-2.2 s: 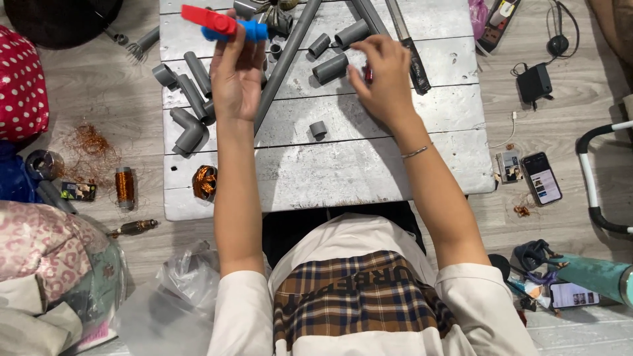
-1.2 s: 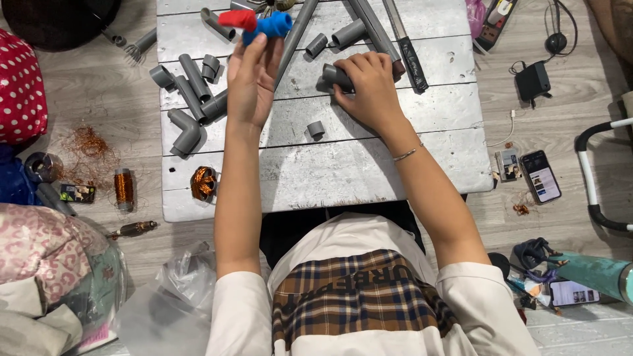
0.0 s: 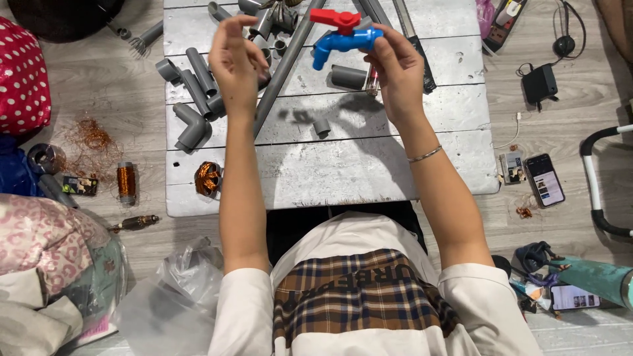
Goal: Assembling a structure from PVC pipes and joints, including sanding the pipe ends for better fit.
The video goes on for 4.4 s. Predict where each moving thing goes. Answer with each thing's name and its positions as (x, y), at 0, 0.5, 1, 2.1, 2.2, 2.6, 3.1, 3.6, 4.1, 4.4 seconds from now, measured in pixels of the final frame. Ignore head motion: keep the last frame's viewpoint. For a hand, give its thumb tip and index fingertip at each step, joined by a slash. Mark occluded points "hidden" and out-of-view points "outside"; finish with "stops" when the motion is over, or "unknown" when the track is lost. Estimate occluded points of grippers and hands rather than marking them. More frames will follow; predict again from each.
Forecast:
blue plastic tap with red handle: (343, 36) (298, 51) (180, 16) (273, 37) (271, 39) (281, 45) (180, 29) (211, 34) (296, 51) (293, 51)
wide grey PVC pipe piece: (219, 103) (219, 103) (219, 103) (347, 41) (348, 42) (342, 44) (320, 87) (321, 118) stops
narrow grey PVC pipe piece: (202, 72) (202, 72) (202, 72) (202, 72) (202, 72) (202, 72) (256, 59) (313, 45) (374, 30) (364, 38)
left hand: (249, 32)/(262, 23) (302, 67)/(285, 21) (170, 27)/(181, 15) (284, 39)/(275, 42) (284, 39)/(275, 39) (297, 45)/(287, 45) (201, 36)/(198, 38) (234, 57)/(221, 50) (329, 72)/(308, 68) (322, 62)/(291, 52)
right hand: (377, 46)/(373, 28) (337, 50)/(331, 34) (248, 86)/(243, 73) (351, 51)/(352, 29) (351, 52)/(351, 31) (347, 52)/(348, 32) (322, 93)/(323, 74) (324, 77)/(323, 51) (380, 33)/(384, 18) (379, 37)/(384, 22)

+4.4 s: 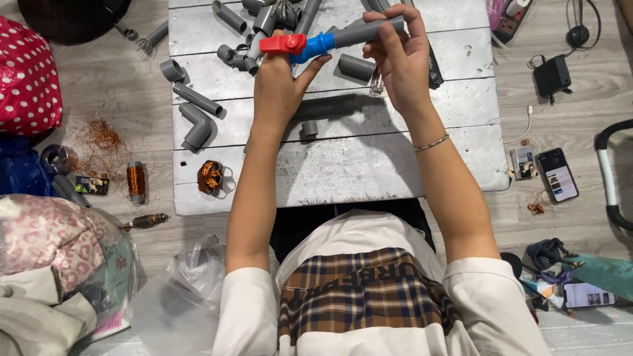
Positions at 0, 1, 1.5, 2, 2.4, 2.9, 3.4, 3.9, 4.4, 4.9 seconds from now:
blue plastic tap with red handle: (298, 47) (314, 63) (317, 67) (322, 71) (332, 74) (333, 76) (337, 82) (342, 87) (344, 88) (335, 70)
narrow grey PVC pipe piece: (368, 32) (374, 50) (379, 64) (382, 66) (386, 68) (389, 77) (391, 82) (390, 92) (391, 92) (413, 40)
left hand: (327, 58)/(296, 49) (336, 74)/(310, 68) (338, 79)/(314, 72) (342, 85)/(319, 59) (346, 88)/(327, 61) (348, 90)/(330, 64) (353, 93)/(334, 70) (357, 95)/(338, 73) (356, 99)/(339, 75) (350, 82)/(326, 70)
right hand: (385, 30)/(390, 14) (374, 49)/(376, 44) (369, 70)/(371, 70) (372, 84)/(374, 66) (375, 80)/(375, 71) (374, 80)/(371, 77) (372, 87)/(370, 85) (375, 86)/(372, 89) (376, 99)/(378, 91) (400, 34)/(398, 35)

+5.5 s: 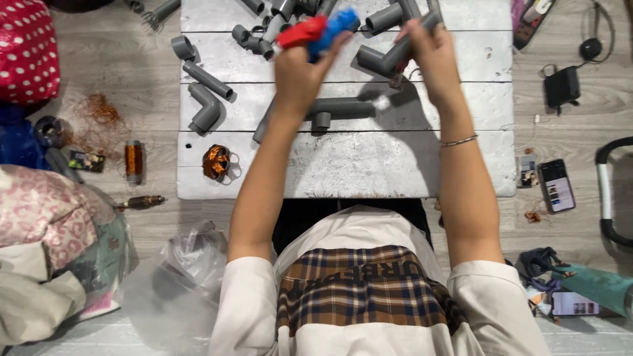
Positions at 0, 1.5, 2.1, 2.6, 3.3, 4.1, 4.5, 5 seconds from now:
blue plastic tap with red handle: (318, 33) (328, 29) (337, 38) (340, 38) (345, 47) (344, 48) (350, 46) (270, 8)
narrow grey PVC pipe piece: (409, 42) (363, 86) stops
grey PVC elbow joint: (208, 107) (405, 25) (407, 25) (429, 17) (412, 40) (416, 46) (422, 37) (464, 20)
left hand: (343, 46)/(322, 55) (344, 31)/(341, 38) (357, 43)/(343, 52) (359, 43)/(336, 63) (365, 52)/(353, 49) (359, 40)/(349, 71) (368, 49)/(357, 57) (289, 17)/outside
right hand: (407, 30)/(399, 38) (410, 33)/(409, 15) (411, 34)/(413, 15) (429, 21)/(426, 2) (395, 45)/(405, 22) (392, 60)/(410, 47) (402, 45)/(412, 32) (466, 13)/(456, 6)

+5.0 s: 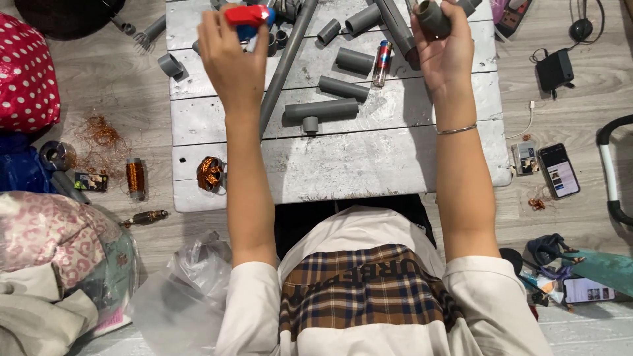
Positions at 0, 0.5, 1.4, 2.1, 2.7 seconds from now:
blue plastic tap with red handle: (250, 20) (233, 19) (277, 47) stops
grey PVC elbow joint: (443, 16) (430, 19) (419, 21) (450, 26) (453, 22)
left hand: (271, 26)/(243, 9) (243, 14)/(212, 2) (289, 50)/(283, 41) (295, 56)/(286, 43) (294, 56)/(287, 46)
right hand: (447, 8)/(438, 1) (434, 13)/(428, 1) (426, 22)/(423, 4) (451, 20)/outside (453, 20)/(473, 5)

